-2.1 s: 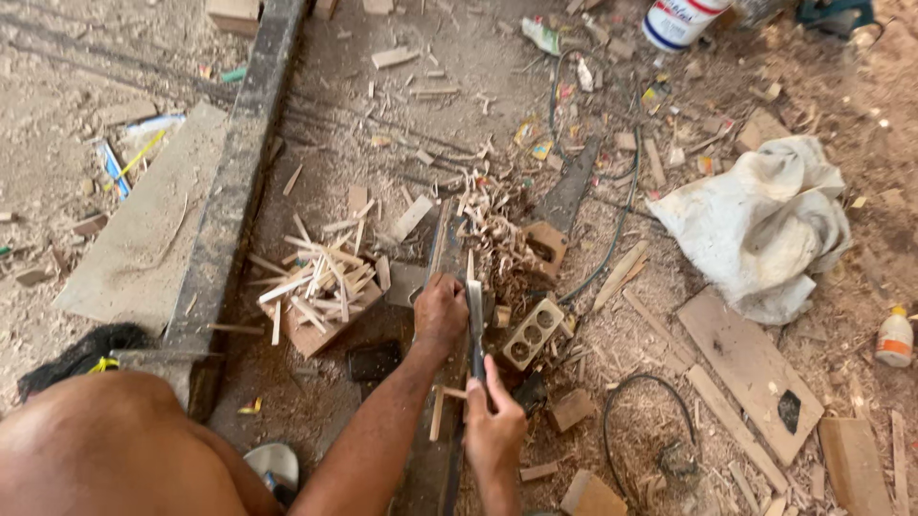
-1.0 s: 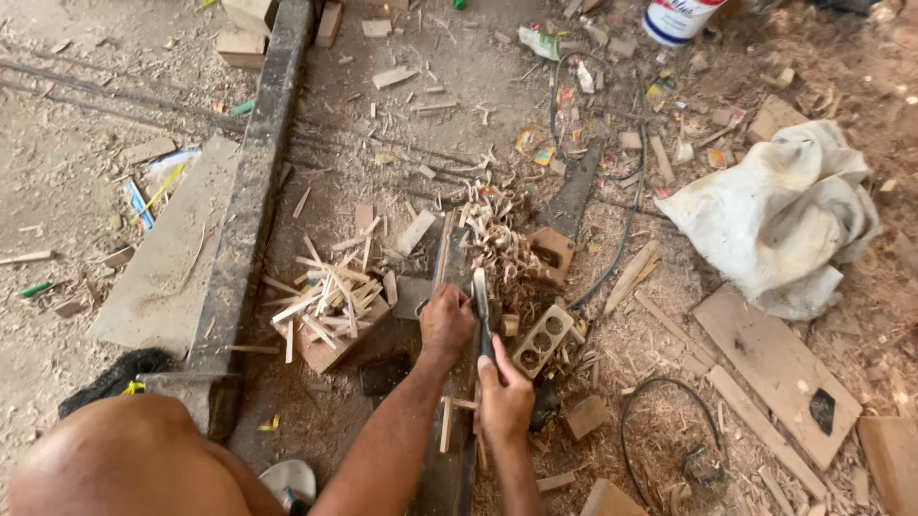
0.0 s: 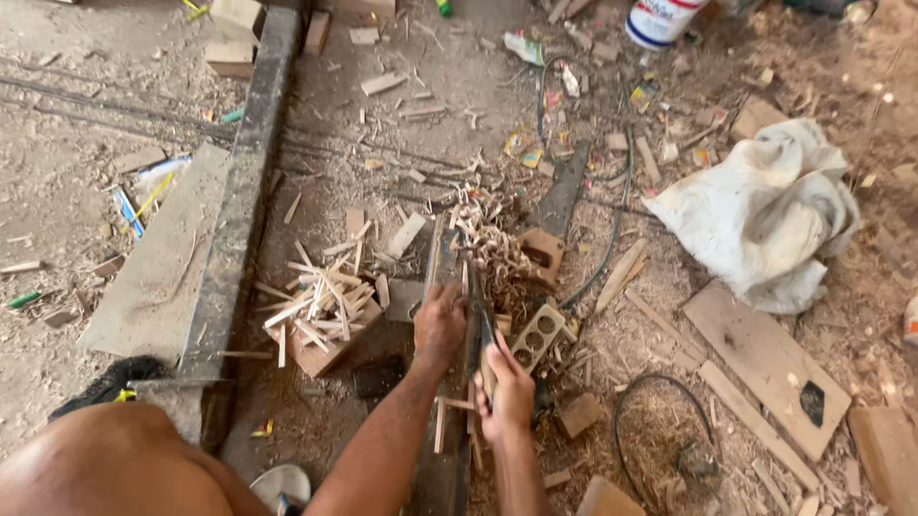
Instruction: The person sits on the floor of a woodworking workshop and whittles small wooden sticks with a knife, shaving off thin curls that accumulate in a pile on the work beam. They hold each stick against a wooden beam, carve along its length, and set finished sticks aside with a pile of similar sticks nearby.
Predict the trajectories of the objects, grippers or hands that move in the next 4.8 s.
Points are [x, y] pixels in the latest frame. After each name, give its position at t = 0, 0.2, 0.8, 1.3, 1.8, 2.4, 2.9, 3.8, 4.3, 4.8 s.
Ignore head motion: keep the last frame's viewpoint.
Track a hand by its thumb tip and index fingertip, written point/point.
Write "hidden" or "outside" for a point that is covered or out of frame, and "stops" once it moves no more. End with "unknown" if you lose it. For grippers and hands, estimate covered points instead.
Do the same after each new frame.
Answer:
dark-handled chisel knife: [485, 324] [491, 336] [478, 340] [478, 344] [480, 324] [489, 330] [476, 345] [482, 331] [478, 336] [488, 322]
right hand: [491, 355]/[497, 336] [493, 374]/[502, 349] [479, 387]/[491, 364] [483, 371]/[491, 348] [483, 363]/[491, 341] [491, 369]/[502, 345] [480, 389]/[492, 366] [487, 371]/[495, 348] [482, 360]/[491, 337] [496, 352]/[499, 333]

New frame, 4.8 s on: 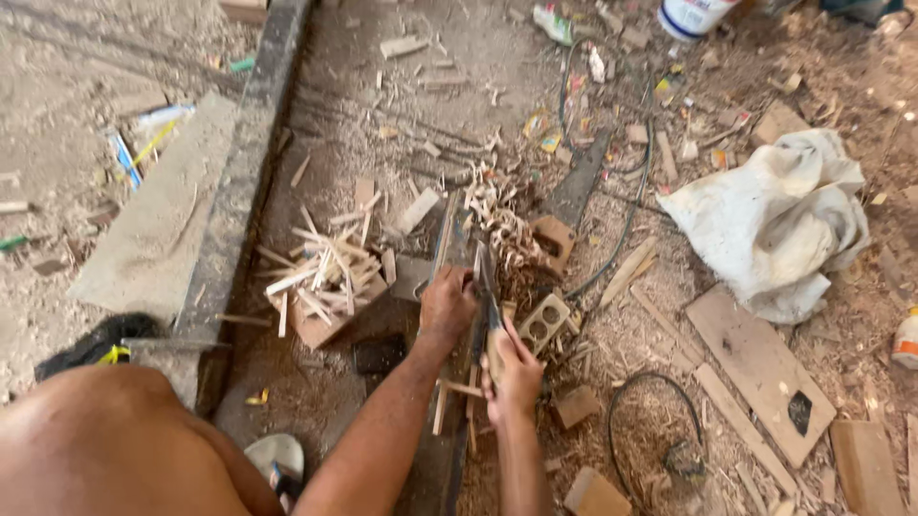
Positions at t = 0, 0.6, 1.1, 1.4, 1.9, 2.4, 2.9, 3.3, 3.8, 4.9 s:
dark-handled chisel knife: [493, 307] [494, 307] [524, 314] [535, 322] [498, 320] [527, 327] [498, 324] [499, 316] [496, 311] [482, 333]
small wooden stick: [476, 267] [409, 256] hidden hidden hidden hidden hidden hidden hidden hidden
small wooden stick: [439, 409] [439, 409] [439, 409] [441, 408] [444, 378] [439, 347] [443, 300] [477, 265] stops
left hand: [474, 283]/[471, 274] [403, 276]/[403, 273] [435, 342]/[413, 342] [442, 374]/[435, 366] [440, 371]/[455, 350] [428, 329]/[439, 319] [435, 298]/[439, 287] [468, 276]/[467, 270] [468, 283]/[468, 278] [457, 281]/[461, 282]
right hand: [500, 338]/[503, 319] [497, 352]/[503, 320] [524, 342]/[529, 315] [535, 348]/[541, 325] [483, 354]/[489, 341] [487, 362]/[491, 361] [475, 367]/[483, 358] [485, 354]/[510, 324] [495, 352]/[510, 326] [475, 359]/[498, 335]

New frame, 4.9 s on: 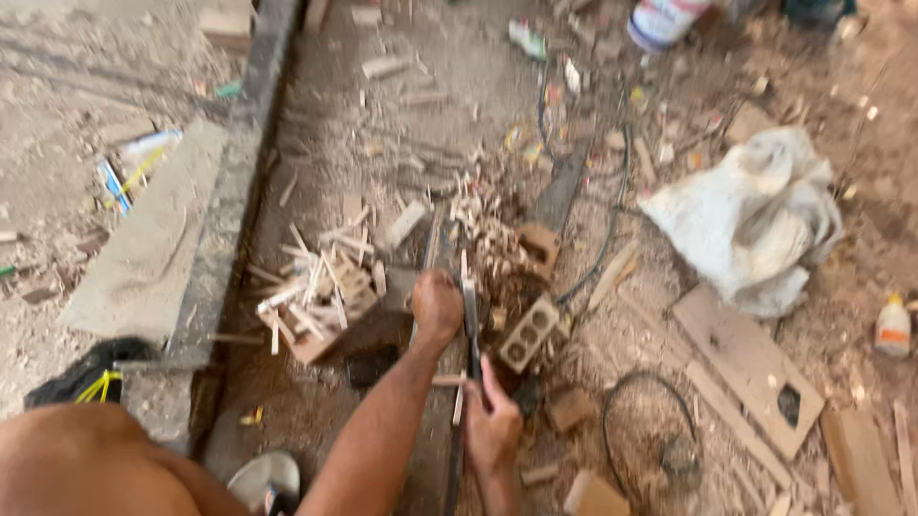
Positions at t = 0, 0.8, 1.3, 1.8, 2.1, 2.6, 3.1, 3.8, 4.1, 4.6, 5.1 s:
dark-handled chisel knife: [473, 341] [486, 311] [485, 323] [481, 324] [496, 318] [482, 322] [476, 339] [477, 322] [475, 321] [483, 321] [475, 331]
left hand: [447, 292]/[451, 293] [460, 291]/[463, 290] [461, 292]/[463, 290] [456, 288]/[462, 289] [463, 287]/[461, 286] [463, 289]/[461, 289] [464, 294]/[456, 297] [461, 289]/[459, 290] [460, 287]/[457, 289] [468, 291]/[462, 293] [460, 290]/[456, 292]
right hand: [468, 367]/[489, 342] [484, 354]/[500, 331] [484, 357]/[500, 328] [482, 345]/[495, 318] [502, 347]/[506, 327] [478, 356]/[493, 332] [474, 373]/[489, 352] [477, 353]/[488, 331] [477, 340]/[492, 316] [486, 353]/[498, 331] [475, 371]/[486, 347]

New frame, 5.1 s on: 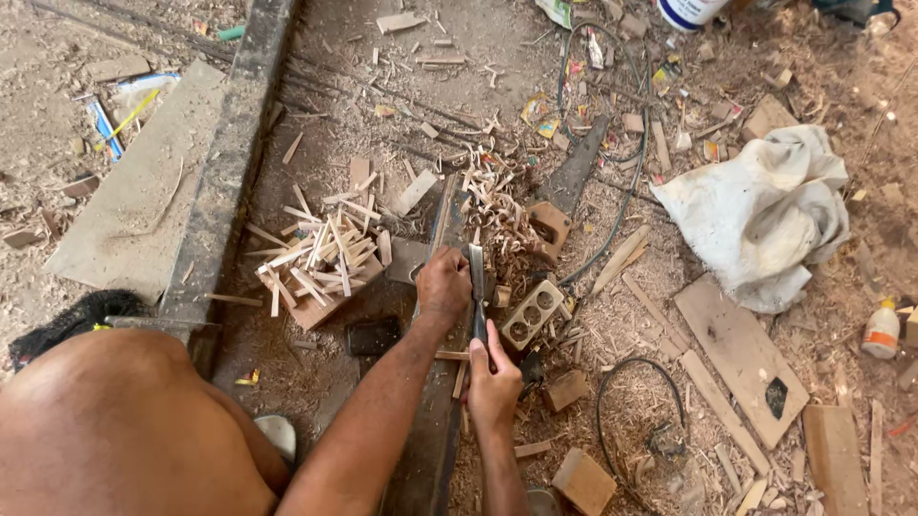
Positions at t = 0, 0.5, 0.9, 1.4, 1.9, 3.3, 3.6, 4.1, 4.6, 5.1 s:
dark-handled chisel knife: [479, 308] [483, 297] [488, 290] [483, 301] [483, 319] [488, 294] [494, 297] [500, 300] [528, 302] [537, 307]
small wooden stick: [475, 245] [473, 253] [474, 250] [475, 250] [478, 249] [477, 255] [475, 249] [390, 246] hidden hidden
small wooden stick: [452, 355] [452, 355] [452, 355] [452, 355] [452, 355] [452, 355] [452, 355] [452, 355] [452, 355] [461, 337]
left hand: [465, 265]/[461, 266] [468, 268]/[462, 272] [469, 267]/[469, 260] [471, 268]/[467, 266] [473, 273]/[469, 274] [471, 273]/[468, 273] [472, 269]/[472, 265] [381, 262]/[378, 259] [425, 310]/[420, 296] [452, 327]/[449, 323]
right hand: [476, 348]/[489, 325] [481, 330]/[495, 310] [491, 329]/[492, 312] [476, 339]/[492, 316] [481, 354]/[495, 332] [483, 333]/[497, 311] [501, 327]/[497, 322] [507, 327]/[507, 301] [531, 323]/[529, 304] [535, 330]/[534, 315]

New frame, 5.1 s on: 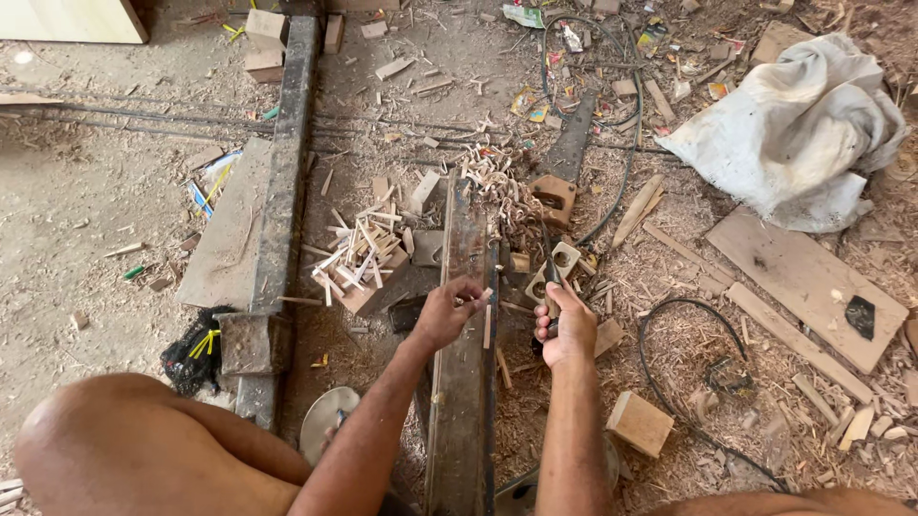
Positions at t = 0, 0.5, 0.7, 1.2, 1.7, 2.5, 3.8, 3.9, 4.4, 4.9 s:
dark-handled chisel knife: [551, 267] [532, 270] [534, 273] [510, 266] [512, 270] [499, 294] [500, 268] [499, 282] [513, 271] [502, 300]
small wooden stick: [478, 298] [459, 273] [461, 267] [469, 231] [481, 229] [483, 224] [481, 229] [482, 221] [478, 225] [481, 228]
left hand: [481, 303]/[479, 300] [450, 272]/[452, 259] [447, 262]/[441, 259] [478, 243]/[472, 250] [491, 256]/[487, 257] [483, 253]/[480, 255] [486, 252]/[480, 257] [486, 254]/[483, 258] [489, 250]/[486, 249] [486, 256]/[482, 257]
right hand: [551, 286]/[552, 277] [532, 287]/[535, 275] [532, 290]/[536, 278] [507, 304]/[526, 279] [516, 301]/[527, 282] [501, 329]/[515, 306] [502, 306]/[511, 286] [501, 303]/[511, 282] [517, 308]/[528, 289] [507, 330]/[520, 309]

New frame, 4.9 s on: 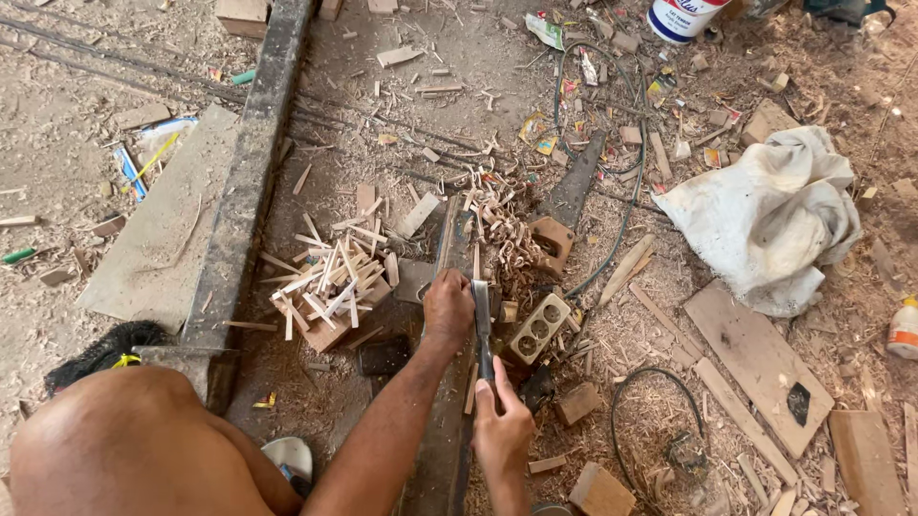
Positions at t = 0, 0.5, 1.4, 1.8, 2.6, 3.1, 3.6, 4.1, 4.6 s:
dark-handled chisel knife: [483, 344] [486, 335] [488, 326] [488, 322] [487, 316] [490, 310] [499, 311] [485, 332] [487, 335]
right hand: [485, 381]/[500, 356] [484, 366]/[499, 343] [489, 353]/[501, 333] [488, 355]/[502, 332] [489, 341]/[501, 318] [489, 339]/[502, 319] [499, 348]/[510, 326] [485, 378]/[498, 354] [488, 364]/[499, 342]

